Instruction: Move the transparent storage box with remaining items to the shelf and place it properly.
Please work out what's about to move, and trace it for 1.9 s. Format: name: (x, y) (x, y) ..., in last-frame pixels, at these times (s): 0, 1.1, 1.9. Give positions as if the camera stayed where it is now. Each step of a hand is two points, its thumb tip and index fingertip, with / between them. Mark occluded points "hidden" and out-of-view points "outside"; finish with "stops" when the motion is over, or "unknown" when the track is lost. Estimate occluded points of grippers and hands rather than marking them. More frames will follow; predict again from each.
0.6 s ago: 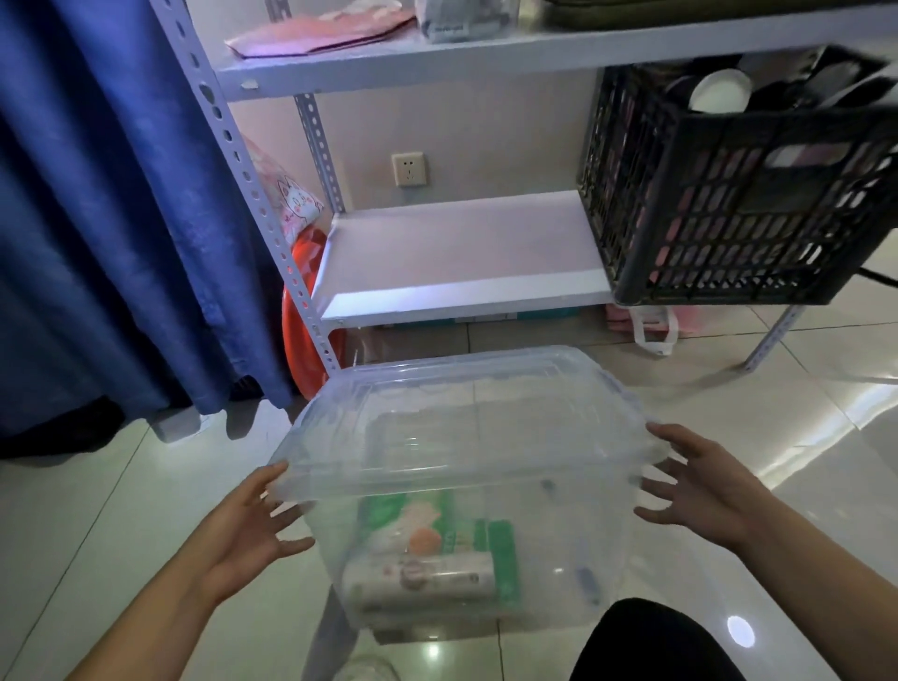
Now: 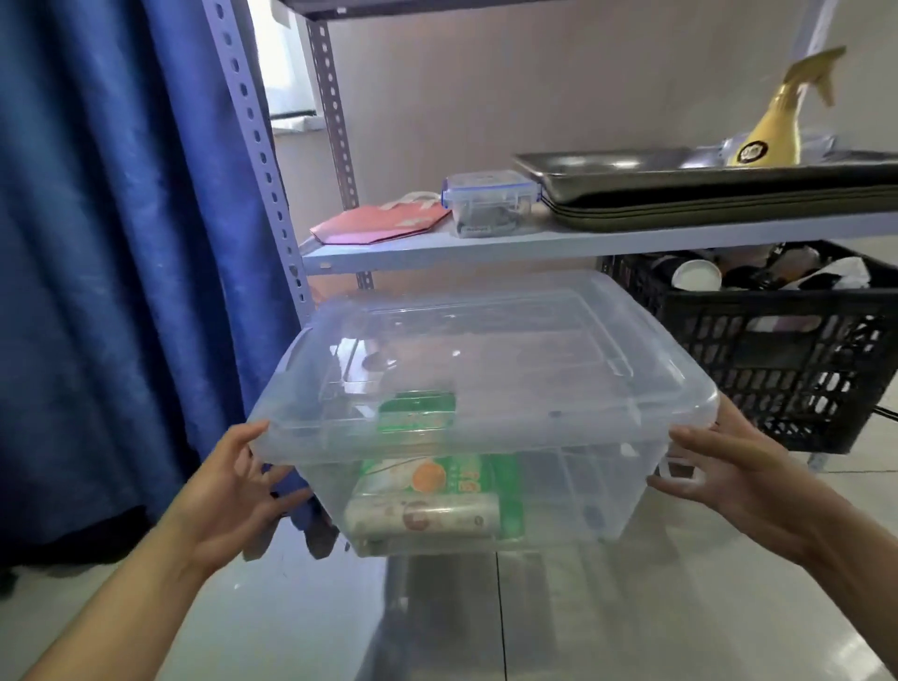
transparent lidded storage box: (480, 418) (479, 351) (474, 329)
left hand: (275, 432)/(306, 414) (391, 364)/(380, 313) (382, 372)/(385, 306)
right hand: (667, 440)/(664, 370) (567, 348)/(584, 303) (552, 360)/(568, 303)

